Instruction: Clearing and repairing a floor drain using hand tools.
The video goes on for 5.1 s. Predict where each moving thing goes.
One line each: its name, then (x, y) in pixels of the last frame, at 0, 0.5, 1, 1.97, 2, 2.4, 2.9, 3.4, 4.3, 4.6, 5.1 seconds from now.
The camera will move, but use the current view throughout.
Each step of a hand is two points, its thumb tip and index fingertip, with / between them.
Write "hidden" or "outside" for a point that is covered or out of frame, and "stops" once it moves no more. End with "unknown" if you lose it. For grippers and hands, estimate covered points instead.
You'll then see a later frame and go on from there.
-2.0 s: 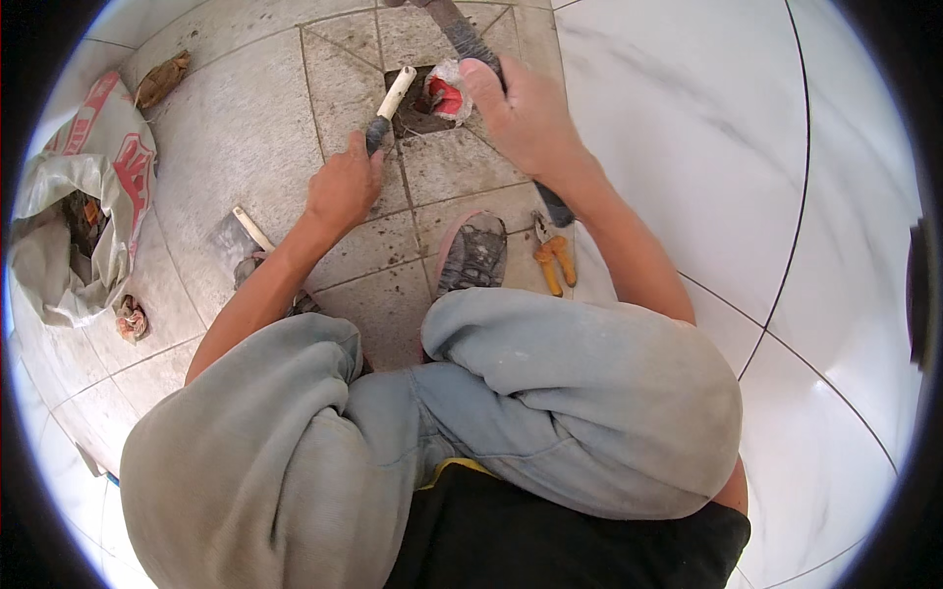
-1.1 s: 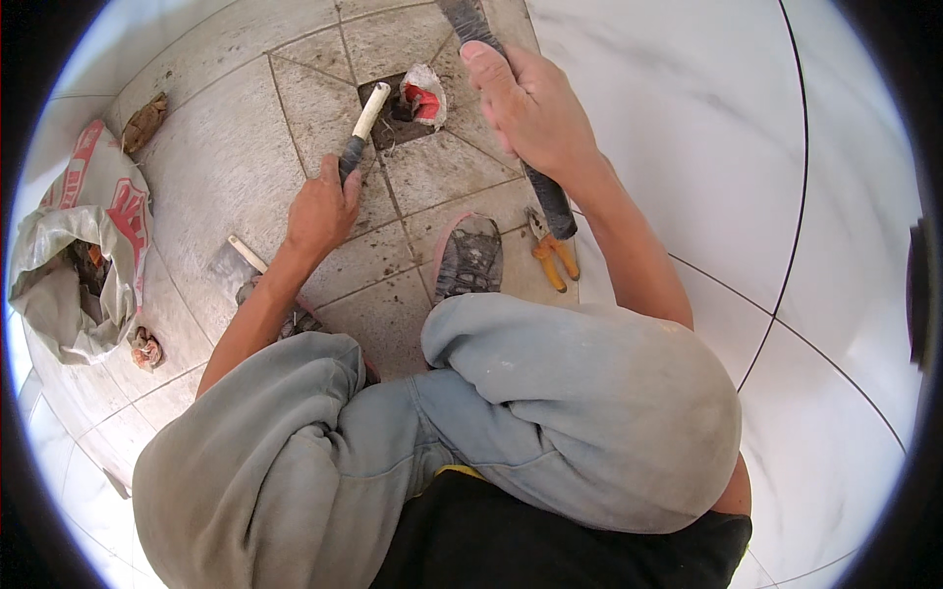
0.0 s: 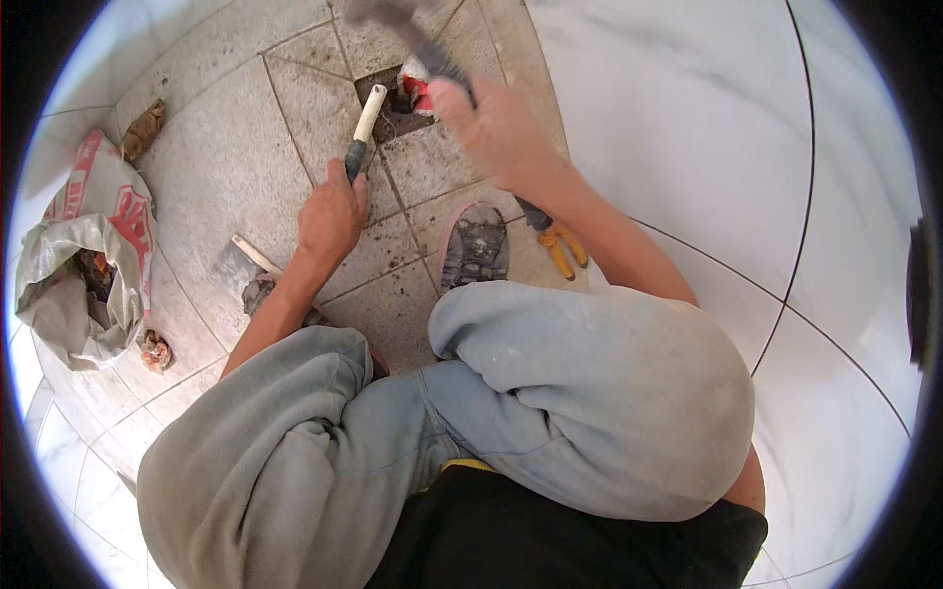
claw hammer with black wrapped handle: (454, 85) (447, 103) (469, 89) (463, 71) (464, 71) (452, 106) (453, 100) (474, 99) (477, 101) (486, 95) (522, 110)
chisel tool with white pipe handle and black grip: (357, 152) (358, 148) (344, 132) (349, 137) (348, 137) (351, 144) (358, 142) (345, 128) (316, 136) (345, 127) (312, 141)
left hand: (362, 177)/(340, 176) (360, 171)/(340, 170) (345, 161)/(324, 155) (350, 160)/(331, 160) (349, 161)/(329, 159) (355, 169)/(331, 165) (358, 171)/(335, 171) (352, 154)/(333, 164) (311, 159)/(301, 171) (337, 139)/(314, 142) (289, 141)/(288, 129)
right hand: (431, 92)/(457, 115) (427, 107)/(465, 123) (455, 91)/(474, 123) (441, 75)/(464, 106) (444, 72)/(468, 108) (428, 108)/(462, 128) (426, 97)/(456, 117) (460, 100)/(483, 137) (478, 104)/(487, 145) (485, 97)/(494, 136) (521, 117)/(529, 152)

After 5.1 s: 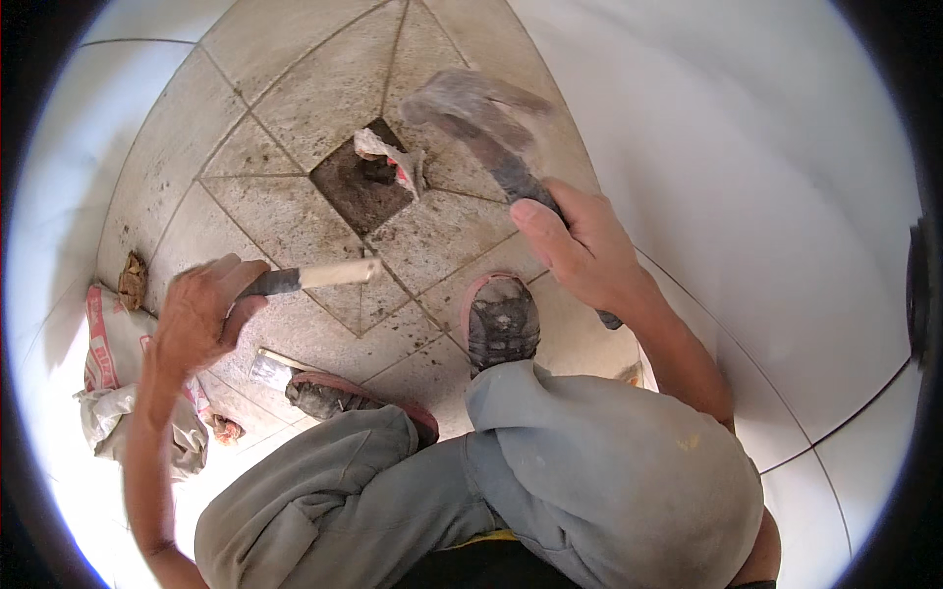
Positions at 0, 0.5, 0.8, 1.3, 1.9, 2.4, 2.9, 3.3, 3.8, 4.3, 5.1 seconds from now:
claw hammer with black wrapped handle: (519, 180) (495, 212) (475, 230) (472, 242) (463, 238) (477, 224) (468, 223) (491, 237) (469, 211) (457, 243) (443, 244)
chisel tool with white pipe handle and black grip: (283, 280) (274, 183) (286, 180) (293, 173) (296, 166) (291, 175) (305, 151) (272, 182) (356, 249) (358, 253) (364, 251)
left hand: (258, 296)/(252, 276) (252, 193)/(255, 170) (260, 191)/(269, 163) (268, 183)/(279, 155) (270, 176)/(280, 164) (273, 177)/(278, 166) (279, 162)/(284, 148) (253, 194)/(254, 167) (361, 280)/(362, 279) (369, 281)/(356, 280) (372, 278)/(352, 279)
right hand: (516, 210)/(539, 231) (502, 230)/(519, 254) (480, 248)/(497, 266) (475, 262)/(495, 276) (467, 247)/(490, 255) (483, 243)/(503, 254) (468, 253)/(499, 230) (504, 262)/(521, 271) (477, 223)/(487, 254) (450, 272)/(482, 264) (440, 265)/(486, 256)

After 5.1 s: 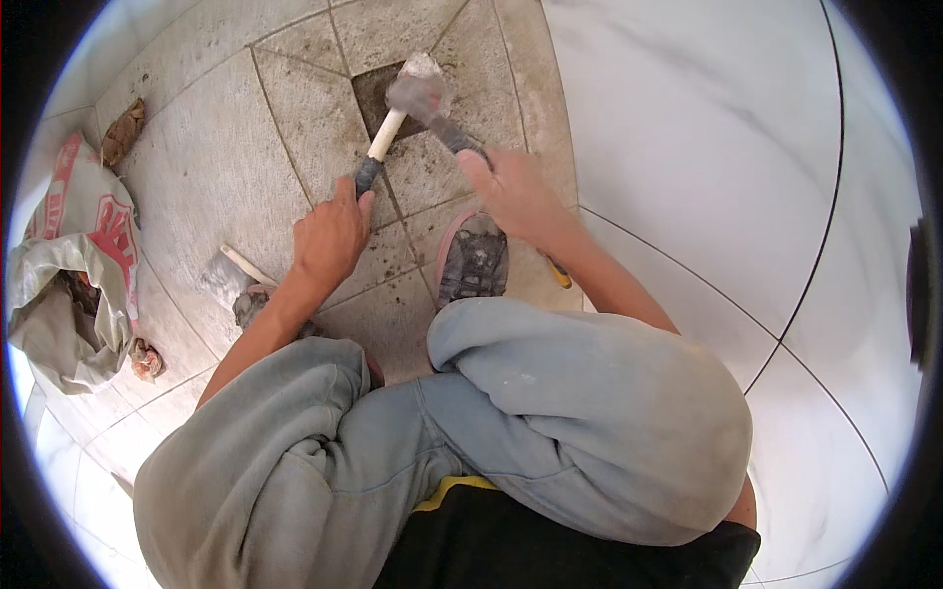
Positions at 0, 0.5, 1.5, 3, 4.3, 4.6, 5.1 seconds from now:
claw hammer with black wrapped handle: (466, 147) (488, 124) (486, 102) (459, 135) (438, 228) (426, 226) (427, 224)
chisel tool with white pipe handle and black grip: (367, 169) (365, 170) (369, 169) (374, 181) (352, 69) (358, 69) (371, 67)
left hand: (367, 195)/(345, 196) (369, 194)/(349, 200) (374, 198)/(347, 201) (378, 209)/(352, 208) (309, 45)/(363, 47) (321, 43)/(376, 47) (334, 40)/(386, 46)
right hand: (467, 154)/(491, 174) (495, 127)/(497, 167) (485, 117)/(492, 163) (463, 149)/(488, 171) (442, 247)/(462, 247) (434, 245)/(460, 238) (428, 243)/(459, 234)

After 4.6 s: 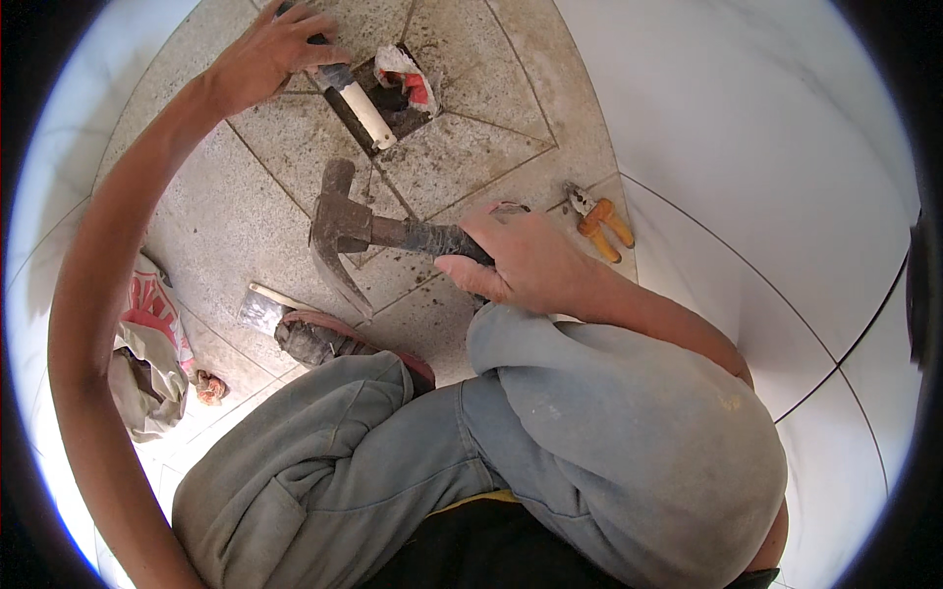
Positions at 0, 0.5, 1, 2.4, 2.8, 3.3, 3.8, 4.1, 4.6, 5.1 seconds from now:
claw hammer with black wrapped handle: (439, 240) (440, 237) (441, 223) (450, 200) (455, 195) (474, 215) (475, 151) (485, 150) (511, 160) (508, 142)
chisel tool with white pipe handle and black grip: (336, 74) (348, 68) (353, 65) (367, 57) (351, 65) (318, 133) (338, 123) (336, 122) (349, 156) (429, 159)
left hand: (287, 60)/(347, 45) (298, 52)/(357, 41) (308, 44)/(368, 36) (317, 36)/(382, 28) (297, 49)/(355, 40) (306, 151)/(300, 151) (314, 144)/(310, 126) (314, 139)/(310, 122) (357, 204)/(361, 185) (464, 185)/(459, 183)
right hand: (448, 265)/(481, 243) (441, 262)/(480, 239) (437, 249)/(476, 228) (439, 238)/(482, 222) (448, 223)/(487, 219) (473, 239)/(494, 242) (484, 163)/(498, 195) (490, 162)/(503, 188) (525, 175)/(525, 221) (521, 157)/(531, 192)

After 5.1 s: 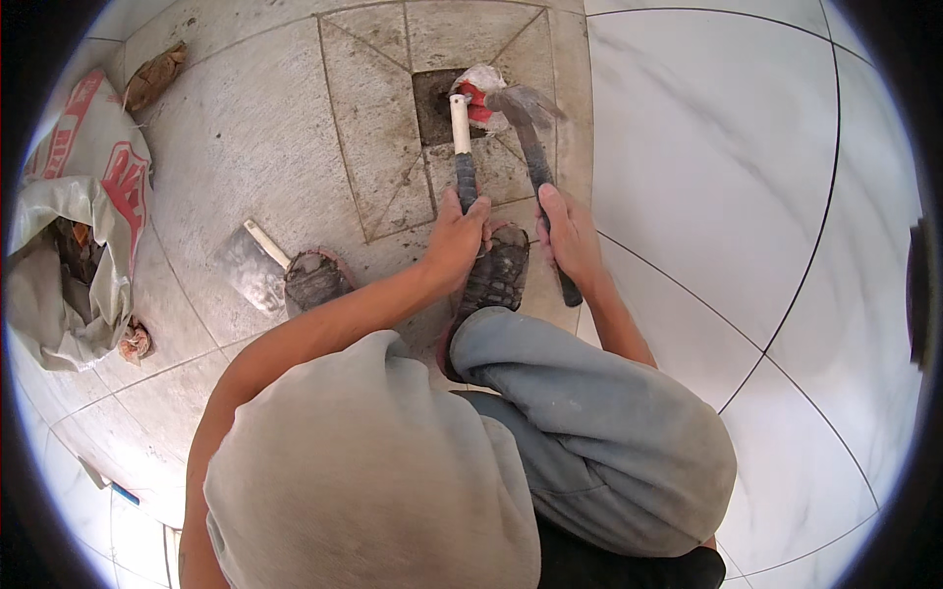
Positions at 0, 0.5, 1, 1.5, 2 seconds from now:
claw hammer with black wrapped handle: (539, 174) (527, 162) (560, 136) (523, 160) (540, 150)
right hand: (551, 186)/(541, 218) (535, 164)/(526, 203) (560, 145)/(548, 191) (549, 166)/(536, 206) (551, 155)/(536, 198)

